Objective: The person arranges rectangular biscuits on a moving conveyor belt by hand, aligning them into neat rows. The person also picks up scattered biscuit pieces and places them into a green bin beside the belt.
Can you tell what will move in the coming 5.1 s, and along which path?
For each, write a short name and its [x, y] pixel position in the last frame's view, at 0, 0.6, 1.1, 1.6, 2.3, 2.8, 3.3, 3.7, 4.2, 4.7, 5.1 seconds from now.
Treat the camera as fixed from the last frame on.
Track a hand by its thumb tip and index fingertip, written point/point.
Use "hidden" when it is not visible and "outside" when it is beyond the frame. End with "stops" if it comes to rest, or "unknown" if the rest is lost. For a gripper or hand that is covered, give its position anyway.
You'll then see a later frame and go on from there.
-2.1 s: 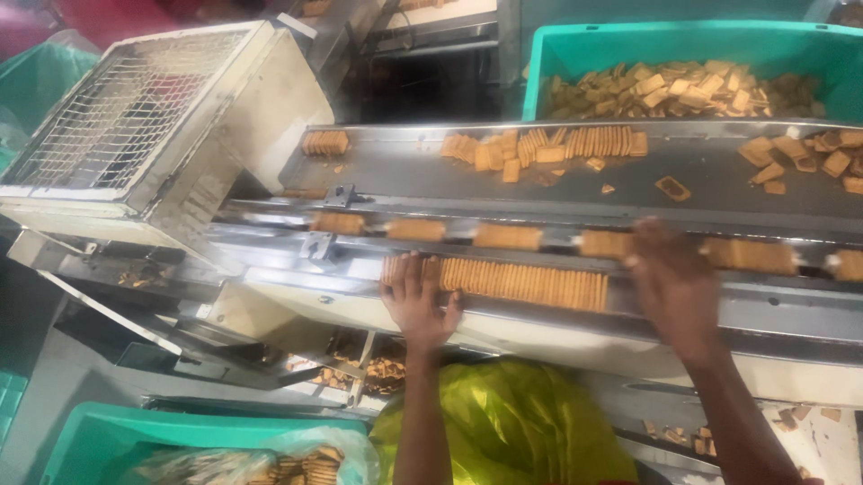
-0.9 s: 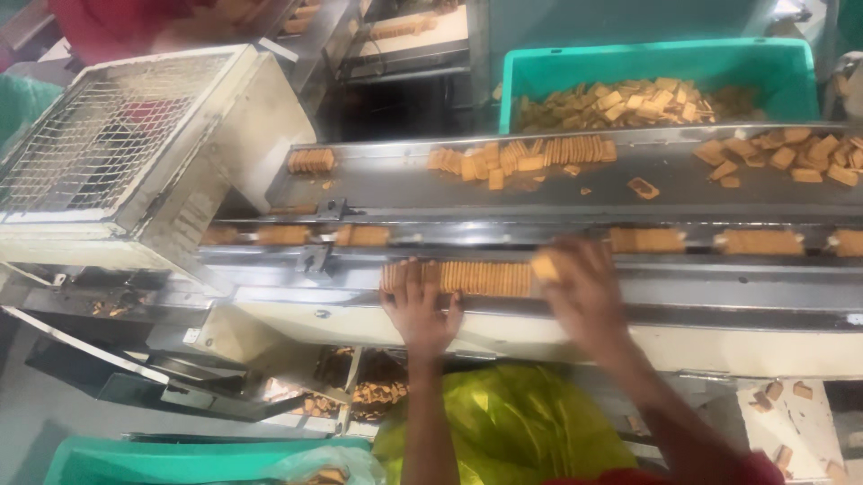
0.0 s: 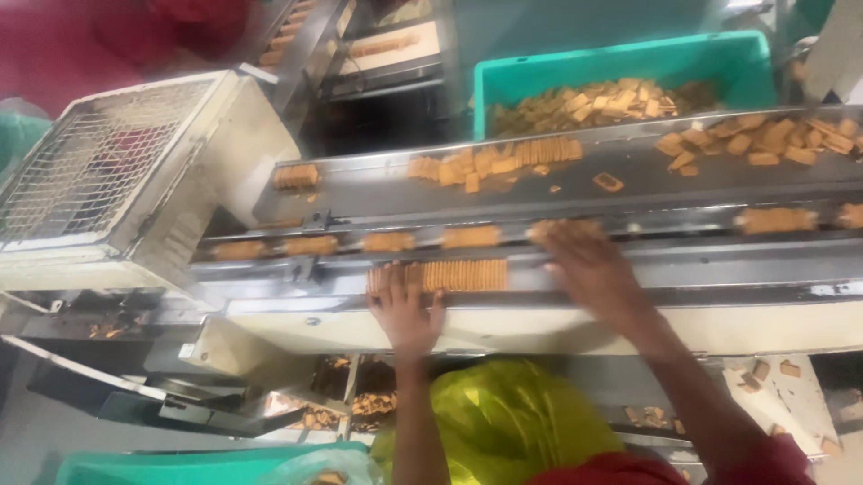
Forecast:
long row of upright biscuits: [438, 276] [438, 279] [434, 275] [436, 277] [435, 277] [410, 278] stops
right hand: [560, 264]/[560, 243] [548, 239]/[547, 236] [688, 213]/[689, 211] [590, 254]/[588, 233] [543, 271]/[542, 252] [474, 301]/[477, 279] [564, 233]/[573, 204] [655, 227]/[673, 201] [593, 231]/[591, 220] [530, 247]/[529, 229] [530, 247]/[527, 230]

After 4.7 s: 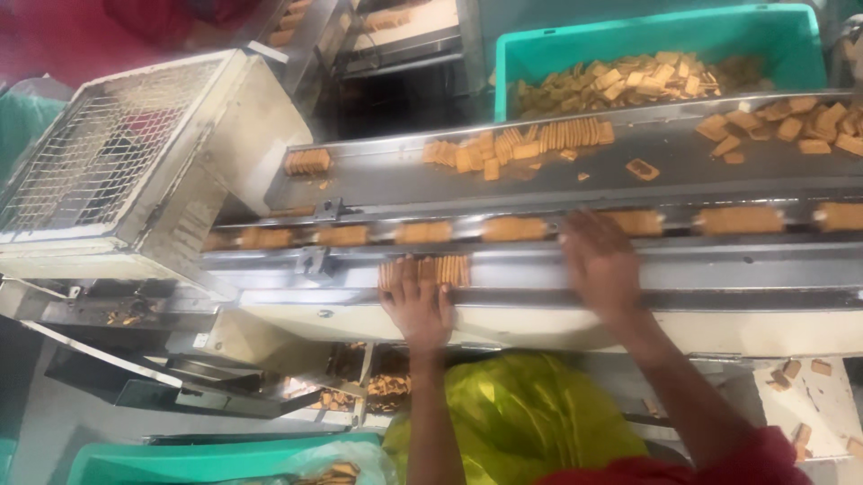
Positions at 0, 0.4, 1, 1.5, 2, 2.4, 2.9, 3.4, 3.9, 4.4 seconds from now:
left hand: [442, 285]/[427, 258] [442, 285]/[429, 262] [469, 292]/[429, 255] stops
right hand: [557, 242]/[556, 222] [558, 243]/[554, 224] [521, 273]/[507, 234] [528, 261]/[525, 231] [513, 271]/[504, 231] [550, 229]/[549, 220] [523, 245]/[528, 217] [535, 233]/[537, 229] [526, 241]/[529, 216] [517, 245]/[518, 229]

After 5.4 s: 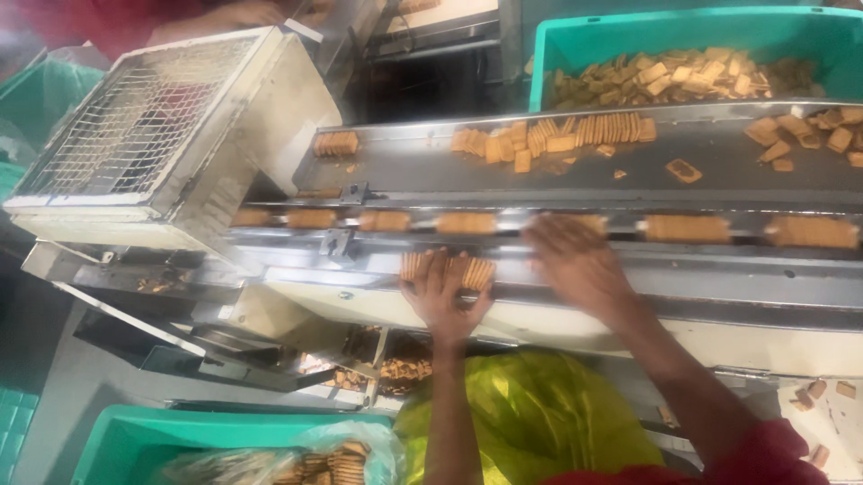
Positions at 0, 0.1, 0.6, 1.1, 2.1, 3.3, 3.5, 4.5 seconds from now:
long row of upright biscuits: [446, 269] [448, 269] [450, 269] [451, 268] [451, 269] [474, 272] [498, 273] [503, 269]
left hand: [488, 284]/[464, 254] [487, 285]/[464, 253] [491, 284]/[467, 254] [492, 284]/[468, 254] [492, 284]/[469, 255] [522, 289]/[495, 258] [547, 291]/[524, 265] [536, 274]/[527, 262]
right hand: [536, 256]/[531, 229] [556, 238]/[558, 228] [546, 252]/[546, 220] [550, 240]/[550, 226] [536, 260]/[533, 227] [539, 273]/[519, 259] [564, 292]/[547, 268] [831, 239]/[809, 227]

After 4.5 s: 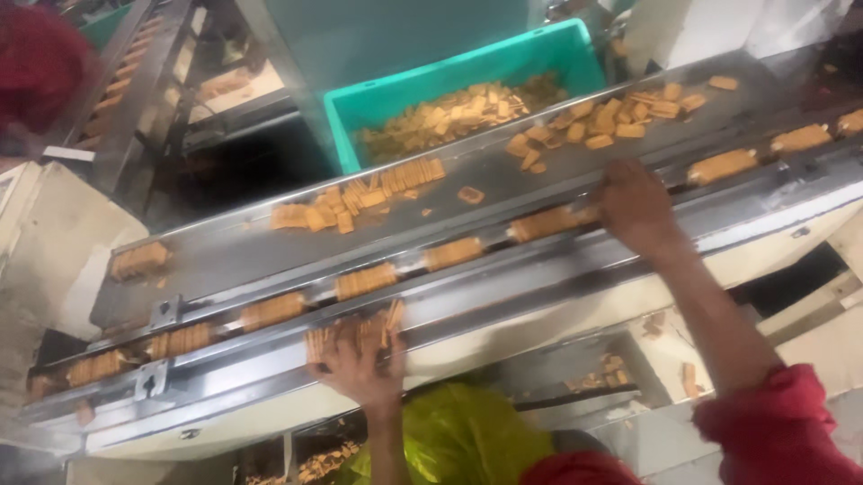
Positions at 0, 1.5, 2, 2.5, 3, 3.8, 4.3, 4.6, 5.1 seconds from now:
long row of upright biscuits: [356, 334] [378, 316] [369, 320] [335, 331] [347, 324] [366, 314] [434, 294] [432, 301] [430, 314]
single biscuit piece: [85, 411] [85, 411] [85, 411] [85, 411] [85, 411] [85, 411] [85, 411] [85, 411] [110, 418]
left hand: [392, 325]/[377, 318] [418, 320]/[362, 289] [325, 355]/[321, 325] [357, 334]/[336, 326] [359, 336]/[341, 316] [386, 322]/[344, 305] [428, 336]/[388, 284] [366, 353]/[355, 318] [173, 400]/[124, 404]
right hand: [609, 208]/[593, 203] [423, 317]/[420, 292] [415, 321]/[413, 289] [435, 311]/[430, 283] [558, 209]/[572, 184] [413, 274]/[411, 255] [438, 313]/[431, 280] [497, 281]/[494, 264] [503, 303]/[491, 281]

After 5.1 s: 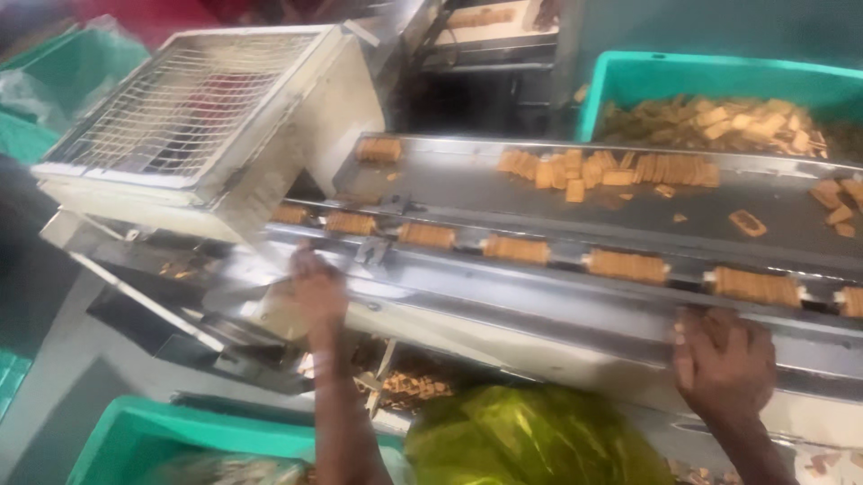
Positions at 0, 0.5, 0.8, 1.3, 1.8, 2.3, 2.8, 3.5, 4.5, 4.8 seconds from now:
long row of upright biscuits: [624, 313] [611, 322] [566, 314] [539, 300] [536, 298] [570, 301] [607, 304] hidden hidden hidden
short row of leaning biscuits: [677, 170] [677, 170] [677, 170] [670, 169] [649, 165] [732, 197] outside [707, 316] [622, 304] [670, 320]
left hand: [337, 263]/[306, 248] [547, 334]/[520, 293] [569, 325]/[554, 287] [548, 308]/[521, 270] [547, 305]/[520, 270] [533, 289]/[513, 261] [614, 321]/[609, 294] [611, 335]/[626, 300] [567, 316]/[586, 302] [580, 316]/[582, 303]
right hand: [689, 341]/[689, 314] [616, 334]/[616, 299] [590, 319]/[565, 300] [688, 171]/[721, 147] [637, 161]/[681, 134] [702, 196]/[719, 172] [757, 338]/[773, 306] [680, 338]/[698, 307] [579, 321]/[598, 281] [615, 336]/[629, 294]

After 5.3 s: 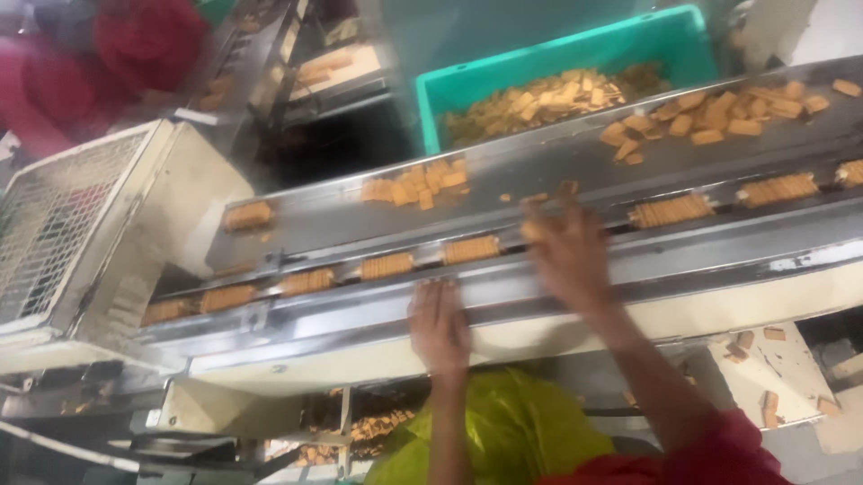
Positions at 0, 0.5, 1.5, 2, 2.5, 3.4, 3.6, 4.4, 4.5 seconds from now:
short row of leaning biscuits: [541, 229] [706, 207] hidden hidden hidden hidden hidden hidden hidden
handful of loose biscuits: [448, 175] [448, 175] [447, 177] [491, 177] [597, 276] [508, 288] [507, 290] [512, 284] [511, 284]
left hand: [454, 305]/[451, 284] [446, 308]/[445, 286] [424, 320]/[419, 292] [424, 320]/[418, 292] [457, 320]/[451, 291] [490, 311]/[478, 289] [490, 312]/[479, 288] [483, 311]/[473, 289] [481, 309]/[470, 284]
right hand: [535, 249]/[529, 209] [641, 220]/[668, 194] [440, 187]/[439, 160] [478, 188]/[478, 162] [583, 290]/[579, 250] [538, 293]/[534, 277] [553, 253]/[547, 237] [720, 193]/[726, 189] [660, 221]/[664, 206]

